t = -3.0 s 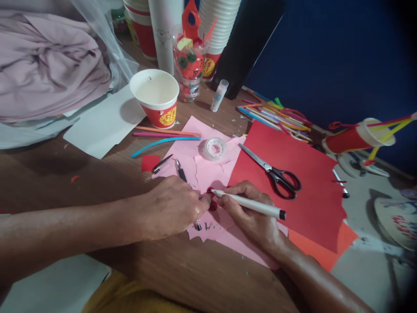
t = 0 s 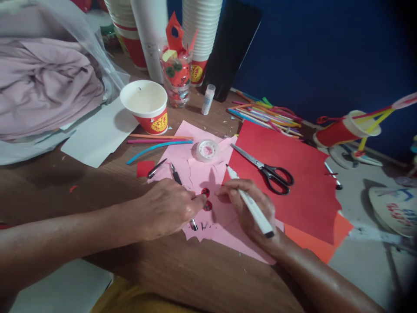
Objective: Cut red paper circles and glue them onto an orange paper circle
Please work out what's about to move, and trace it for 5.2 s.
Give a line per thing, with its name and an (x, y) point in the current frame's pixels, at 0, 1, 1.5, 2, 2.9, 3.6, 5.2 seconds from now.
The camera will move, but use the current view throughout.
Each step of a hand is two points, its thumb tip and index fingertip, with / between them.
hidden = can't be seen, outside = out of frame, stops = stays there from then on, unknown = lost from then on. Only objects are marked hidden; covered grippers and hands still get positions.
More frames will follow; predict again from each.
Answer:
white marker: (251, 205) (233, 216) (249, 205) (244, 208) (243, 209) (246, 204) (272, 193)
left hand: (192, 206)/(200, 203) (187, 205)/(191, 205) (191, 205)/(195, 203) (191, 206)/(192, 206) (190, 206)/(190, 207) (191, 206)/(191, 206) (199, 194)/(196, 199)
right hand: (229, 191)/(225, 188) (222, 206)/(210, 202) (224, 202)/(219, 196) (218, 204)/(214, 200) (217, 205)/(214, 204) (222, 200)/(219, 199) (253, 184)/(250, 177)

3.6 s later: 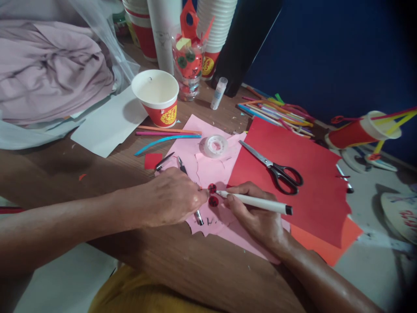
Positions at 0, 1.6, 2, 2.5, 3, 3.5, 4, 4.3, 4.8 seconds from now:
white marker: (255, 202) (282, 191) (288, 194) (276, 199) (280, 198) (293, 183) (284, 182) (276, 192) (277, 195)
black marker cap: hidden hidden hidden (191, 165) (209, 150) (208, 161) (209, 163) (211, 164) (221, 175)
left hand: (197, 200)/(197, 201) (206, 189)/(203, 193) (207, 175)/(207, 177) (204, 168)/(213, 164) (217, 159)/(228, 152) (206, 172)/(223, 167) (204, 167)/(224, 164) (208, 167)/(227, 165) (223, 180)/(226, 174)
right hand: (229, 196)/(226, 195) (264, 181)/(261, 174) (273, 180)/(266, 171) (261, 194)/(256, 177) (289, 192)/(273, 188) (293, 184)/(286, 175) (285, 184)/(280, 176) (292, 190)/(277, 190) (285, 193)/(275, 195)

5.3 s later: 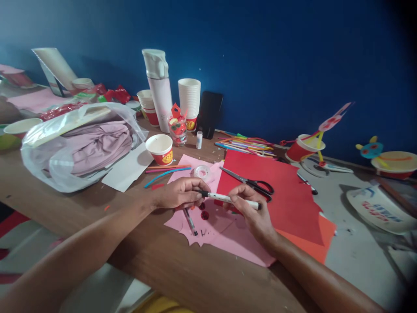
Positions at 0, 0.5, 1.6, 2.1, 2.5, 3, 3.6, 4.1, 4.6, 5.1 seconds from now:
white marker: (233, 200) (233, 200) (245, 196) (245, 228) stops
black marker cap: (204, 193) (206, 196) (215, 205) (256, 244) stops
small red paper circle: (202, 206) (202, 206) (202, 206) (202, 206) (201, 205) (205, 201) (211, 195) (216, 193) (236, 178) (226, 189)
left hand: (205, 196)/(208, 194) (205, 200)/(212, 198) (203, 183)/(208, 177) (204, 205)/(203, 203) (201, 206)/(199, 205) (203, 207)/(204, 208) (207, 195)/(206, 195) (213, 195)/(211, 192) (206, 218)/(202, 219) (205, 216)/(205, 211)
right hand: (231, 194)/(231, 198) (229, 194)/(232, 201) (242, 183)/(244, 195) (229, 196)/(232, 192) (221, 197)/(220, 196) (218, 202)/(215, 203) (218, 194)/(214, 198) (226, 192)/(225, 198) (241, 176)/(242, 181) (232, 189)/(232, 194)

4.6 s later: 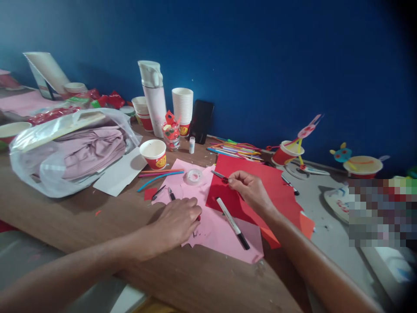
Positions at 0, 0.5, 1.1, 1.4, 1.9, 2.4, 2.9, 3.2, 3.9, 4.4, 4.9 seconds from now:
white marker: (232, 223) (232, 223) (232, 223) (232, 223) (233, 223) (233, 223) (244, 204) (241, 206) (256, 181) stops
black marker cap: (243, 241) (243, 241) (243, 241) (243, 241) (244, 241) (244, 240) (265, 204) (263, 201) hidden hidden hidden
small red paper circle: (225, 181) (216, 192) (211, 199) (209, 200) hidden hidden hidden hidden hidden hidden hidden
small red paper circle: (198, 217) (196, 216) (199, 210) (201, 207) hidden hidden hidden hidden hidden hidden hidden
red paper sheet: (259, 191) (259, 191) (259, 191) (259, 191) (259, 191) (259, 191) (259, 191) (257, 189) (254, 176) (255, 177) (260, 177)
orange paper sheet: (304, 229) (304, 229) (304, 229) (304, 229) (304, 229) (304, 229) (304, 229) (304, 229) (277, 226) (284, 227) (296, 232)
clear pen with black grip: (172, 196) (172, 196) (172, 196) (172, 196) (172, 196) (172, 196) (172, 196) (172, 196) (161, 207) (181, 194) (181, 194)
left hand: (197, 219)/(194, 221) (196, 218)/(197, 213) (197, 219)/(200, 220) (195, 211)/(203, 208) (206, 201)/(206, 204) (176, 186)/(180, 182) (188, 189)/(189, 193) (190, 207)/(188, 215) (172, 203)/(166, 208) (196, 211)/(191, 216) (267, 222)/(264, 221)
right hand: (230, 179)/(231, 184) (222, 191)/(221, 196) (217, 197)/(217, 203) (216, 198)/(216, 205) (206, 206)/(204, 214) (220, 205)/(224, 203) (222, 208)/(222, 202) (227, 206)/(226, 208) (254, 182)/(252, 185) (256, 180)/(256, 184) (252, 180)/(255, 188)

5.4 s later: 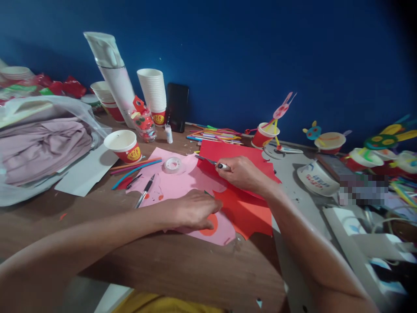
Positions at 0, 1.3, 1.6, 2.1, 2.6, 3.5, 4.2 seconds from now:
white marker: (225, 167) (211, 186) (211, 186) (204, 190) (194, 198) (204, 189) (207, 183)
small red paper circle: hidden hidden hidden (172, 193) (176, 190) (183, 185) (183, 184)
orange paper circle: (208, 225) (167, 202) stops
red paper sheet: (236, 165) (235, 181) (235, 181) (231, 174) stops
orange paper sheet: (248, 213) (245, 217) (244, 217) (226, 217) stops
left hand: (213, 226)/(213, 219) (169, 195)/(169, 199) (174, 183)/(173, 188) (172, 171)/(183, 177) (177, 174)/(188, 182) (179, 185)/(180, 186) (180, 185)/(178, 186)
right hand: (222, 168)/(227, 176) (205, 189)/(207, 189) (205, 190)/(208, 190) (193, 186)/(185, 186) (184, 198)/(181, 198) (198, 190)/(186, 191) (190, 185)/(188, 191)

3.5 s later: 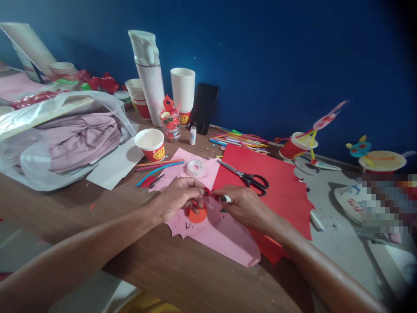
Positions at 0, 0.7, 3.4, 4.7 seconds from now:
small red paper circle: (207, 191) (209, 191) hidden (209, 201)
right hand: (223, 199)/(210, 199) (218, 194)/(215, 200) (226, 200)/(219, 198) (217, 182)/(221, 180)

